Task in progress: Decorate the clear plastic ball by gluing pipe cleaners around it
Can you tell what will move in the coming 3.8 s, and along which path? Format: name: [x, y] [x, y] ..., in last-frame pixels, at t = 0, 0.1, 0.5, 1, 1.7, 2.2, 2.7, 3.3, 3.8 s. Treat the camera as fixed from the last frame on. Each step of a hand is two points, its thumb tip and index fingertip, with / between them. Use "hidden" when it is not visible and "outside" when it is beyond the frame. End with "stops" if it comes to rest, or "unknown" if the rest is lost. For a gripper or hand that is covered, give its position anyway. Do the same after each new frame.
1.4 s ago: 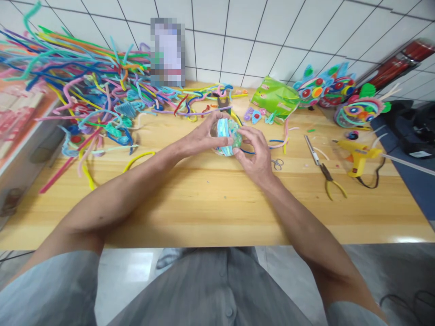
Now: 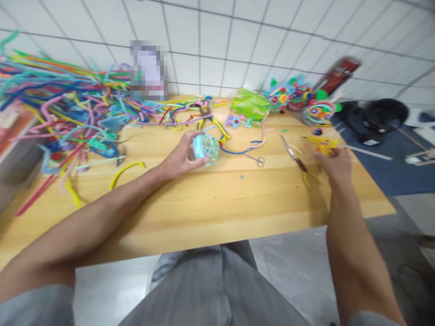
yellow hot glue gun: [325, 143] [313, 143] [306, 126] [236, 150] [233, 153] [231, 152] stops
left hand: [206, 163]/[201, 134] [206, 163]/[202, 134] [205, 165]/[203, 134] [208, 164]/[203, 132] [208, 167]/[197, 123] [209, 167]/[202, 127] [209, 168]/[203, 129] [203, 158]/[205, 142] [201, 154]/[202, 145]
right hand: [309, 151]/[325, 154] [303, 150]/[316, 154] [290, 136]/[293, 136] [237, 162]/[241, 165] [235, 163]/[241, 169] [232, 163]/[239, 168] [234, 163]/[233, 166] [231, 163]/[231, 165] [232, 162]/[235, 167]

